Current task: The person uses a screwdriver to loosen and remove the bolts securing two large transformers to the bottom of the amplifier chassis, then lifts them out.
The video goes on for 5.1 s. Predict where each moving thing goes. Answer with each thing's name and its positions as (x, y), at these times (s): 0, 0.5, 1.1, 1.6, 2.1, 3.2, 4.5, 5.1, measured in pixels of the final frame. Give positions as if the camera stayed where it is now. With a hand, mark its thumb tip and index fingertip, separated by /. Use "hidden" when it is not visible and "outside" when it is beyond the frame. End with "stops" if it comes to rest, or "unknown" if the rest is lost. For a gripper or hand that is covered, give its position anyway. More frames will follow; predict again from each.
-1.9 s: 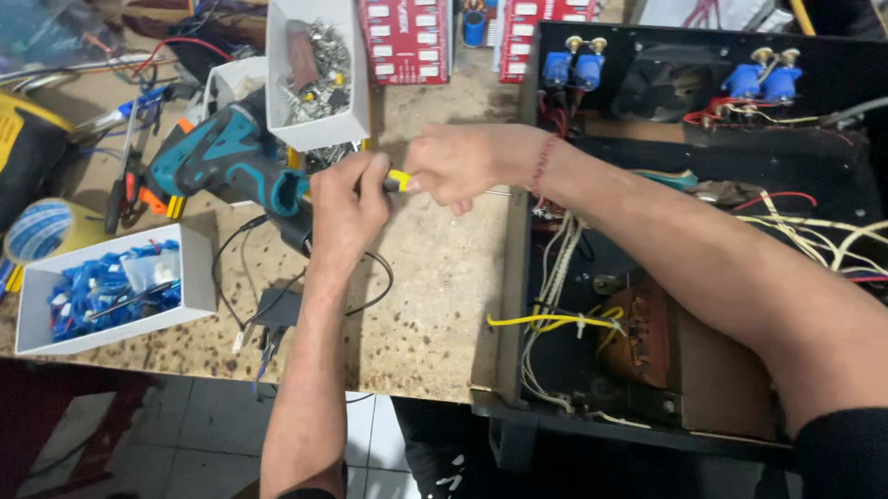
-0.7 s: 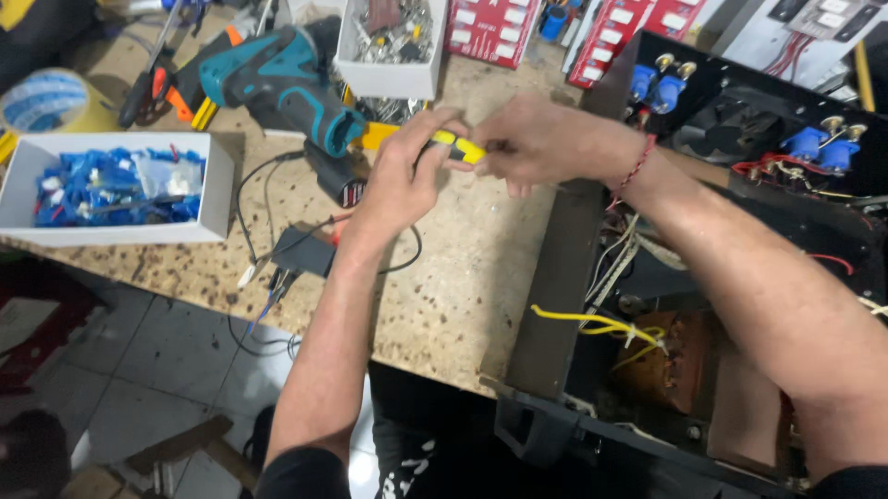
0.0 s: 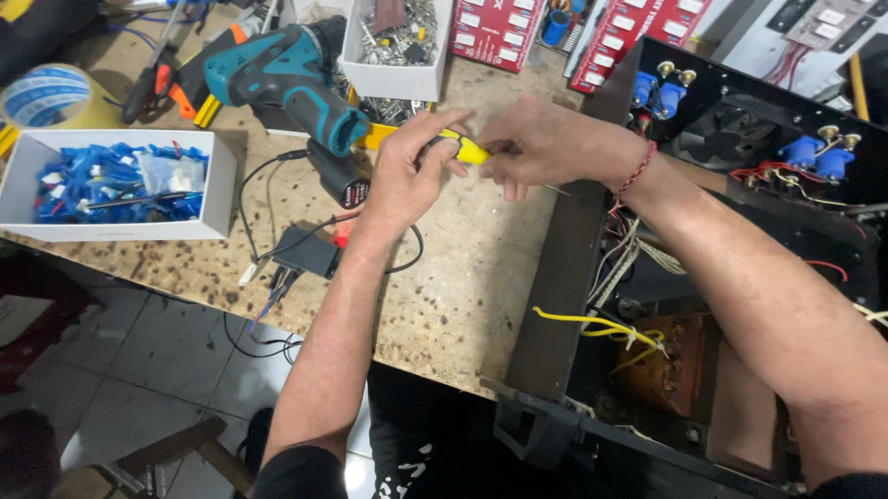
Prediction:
left hand: (449, 139)/(465, 123) (449, 120)/(462, 133) (442, 122)/(452, 159) (452, 131)/(463, 139) (443, 146)/(464, 122) (442, 122)/(450, 157) (455, 143)/(454, 121) (457, 140)/(457, 123)
right hand: (486, 173)/(494, 187) (489, 166)/(494, 172) (481, 179)/(496, 171) (485, 176)/(479, 167) (483, 170)/(510, 169) (488, 182)/(498, 178) (491, 177)/(481, 184) (491, 173)/(491, 188)

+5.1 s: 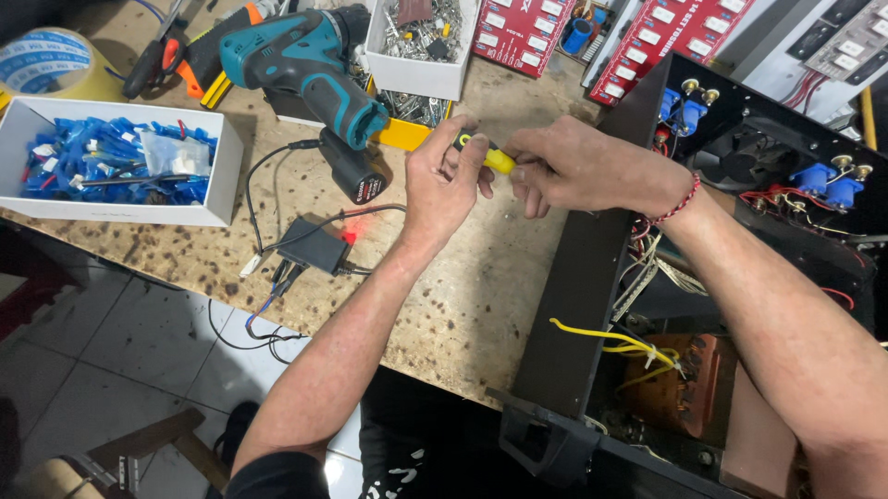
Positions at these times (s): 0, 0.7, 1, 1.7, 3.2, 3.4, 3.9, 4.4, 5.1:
left hand: (479, 139)/(479, 121) (477, 139)/(478, 121) (475, 137)/(479, 120) (480, 140)/(483, 133) (468, 129)/(462, 172) (468, 131)/(463, 173) (472, 126)/(466, 172) (471, 129)/(472, 172) (474, 133)/(473, 174)
right hand: (514, 176)/(512, 191) (515, 179)/(514, 194) (515, 177)/(513, 190) (510, 179)/(514, 191) (496, 192)/(518, 205) (496, 192)/(516, 209) (500, 189)/(518, 208) (496, 192)/(516, 207) (496, 192)/(511, 210)

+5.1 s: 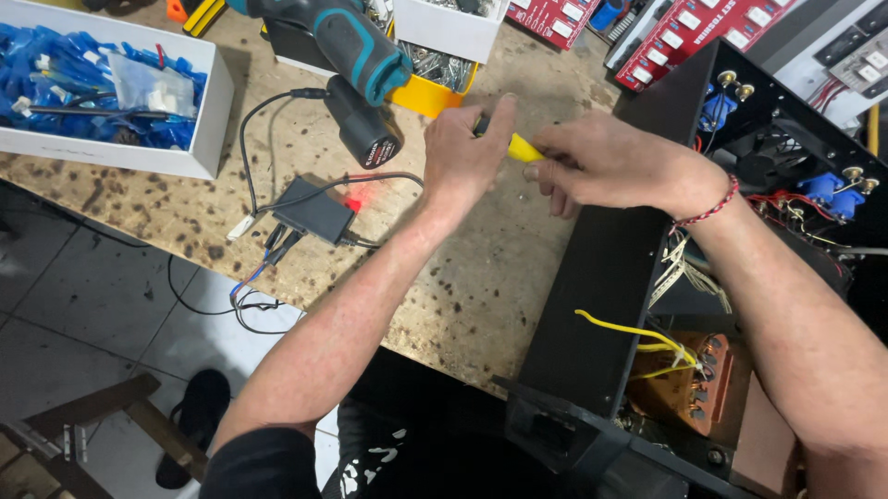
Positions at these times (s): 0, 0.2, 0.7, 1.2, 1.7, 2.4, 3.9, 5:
yellow and black screwdriver: (523, 150) (531, 156) (543, 155) (533, 148) (530, 156) (539, 142) (542, 131) (541, 130)
left hand: (510, 102)/(500, 149) (508, 97)/(494, 146) (545, 111)/(510, 143) (524, 123)/(531, 128) (505, 104)/(486, 153) (523, 79)/(499, 141) (513, 109)/(534, 85) (509, 104)/(523, 84)
right hand: (528, 170)/(538, 192) (518, 174)/(529, 179) (527, 179)/(543, 192) (540, 158)/(541, 170) (534, 178)/(547, 162) (541, 155)/(551, 149) (556, 147)/(550, 159) (563, 154)/(553, 161)

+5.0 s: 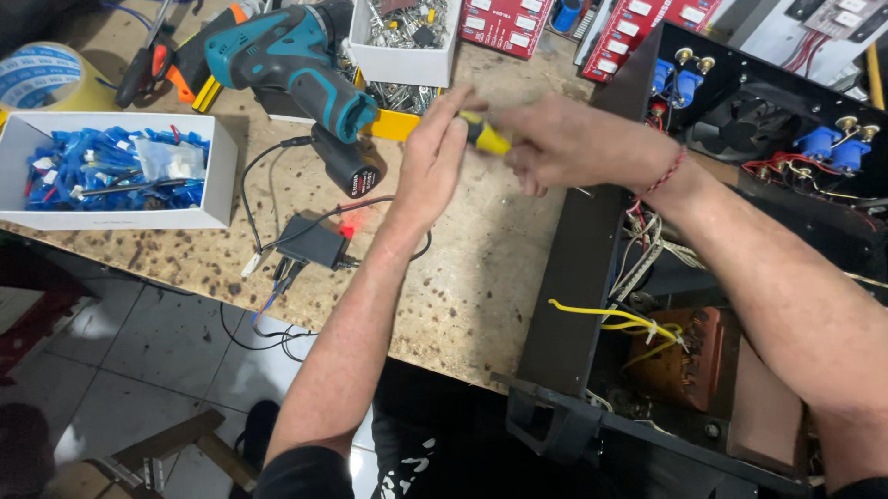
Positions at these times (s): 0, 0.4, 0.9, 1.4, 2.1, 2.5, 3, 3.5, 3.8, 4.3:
yellow and black screwdriver: (494, 141) (500, 157) (487, 148) (493, 149) (484, 153) (500, 152) (502, 173) (492, 156) (450, 138) (507, 201)
blue wire: hidden hidden hidden (621, 250) (621, 250) (621, 250) (621, 250) (649, 242) (699, 203) (608, 247)
left hand: (461, 124)/(472, 103) (468, 112)/(469, 142) (457, 123)/(471, 125) (464, 134)/(477, 105) (453, 129)/(463, 131) (465, 134)/(472, 103) (475, 116)/(458, 181) (466, 137)/(479, 123) (418, 111)/(430, 118) (538, 132)/(545, 113)
right hand: (517, 160)/(508, 168) (500, 169)/(511, 164) (500, 167)/(506, 163) (509, 158)/(491, 160) (502, 159)/(486, 138) (521, 153)/(496, 141) (683, 160)/(698, 172) (662, 237)/(671, 234) (724, 231)/(731, 232) (614, 193)/(618, 204)

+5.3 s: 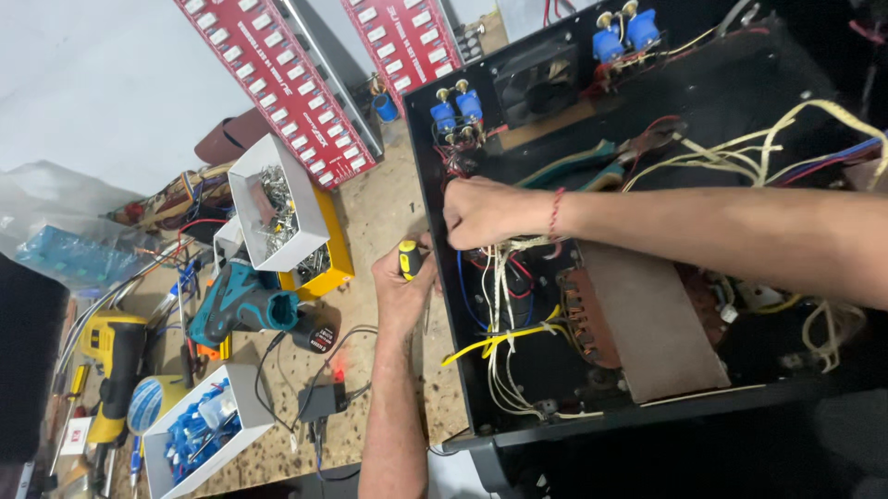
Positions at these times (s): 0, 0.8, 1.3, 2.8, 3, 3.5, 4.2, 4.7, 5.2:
teal and tan handled pliers: (613, 158) (613, 158) (613, 158) (613, 158) (575, 187) (515, 119) (469, 176) (465, 133) (450, 154)
right hand: (457, 245)/(456, 247) (461, 246)/(458, 250) (456, 249)/(455, 251) (540, 175)/(536, 166) (577, 223)/(539, 168) (492, 115)/(467, 115) (424, 172)/(430, 167) (418, 165)/(417, 144) (397, 171)/(401, 147)

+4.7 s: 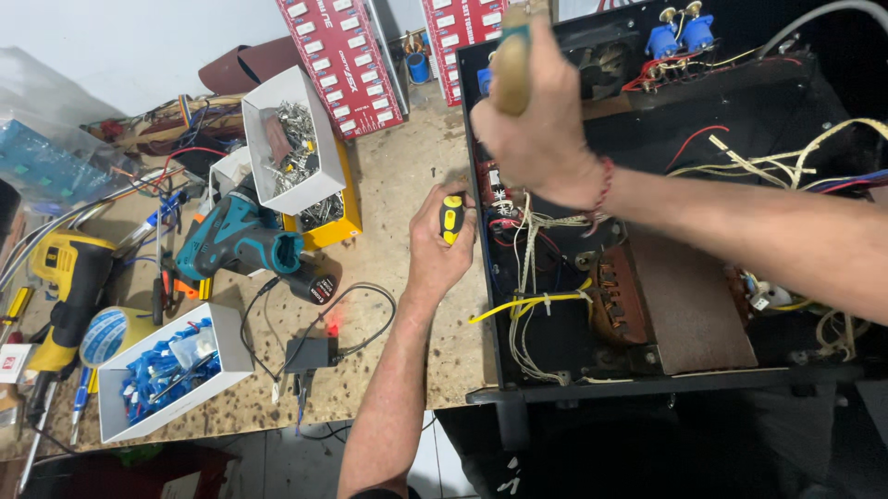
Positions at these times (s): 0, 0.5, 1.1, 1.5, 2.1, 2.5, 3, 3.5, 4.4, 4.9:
yellow and black screwdriver: (451, 222) (450, 221) (450, 222) (451, 220) (454, 226) (450, 225) (450, 224) (452, 222) (390, 200) (386, 201)
teal and tan handled pliers: (511, 97) (491, 117) (512, 118) (613, 69) (625, 166) (652, 147) stops
left hand: (470, 207)/(471, 203) (468, 208)/(471, 202) (472, 206)/(473, 196) (468, 204)/(471, 193) (471, 209)/(474, 194) (470, 207)/(473, 191) (470, 209)/(472, 192) (472, 206)/(472, 192) (364, 182)/(366, 183) (359, 185)/(363, 189)
right hand: (483, 107)/(493, 81) (467, 106)/(480, 78) (486, 106)/(491, 71) (579, 63)/(581, 30) (623, 186)/(581, 166) (494, 208)/(510, 216) (492, 210)/(507, 221) (498, 207)/(520, 210) (409, 203)/(407, 194) (400, 200)/(376, 198)

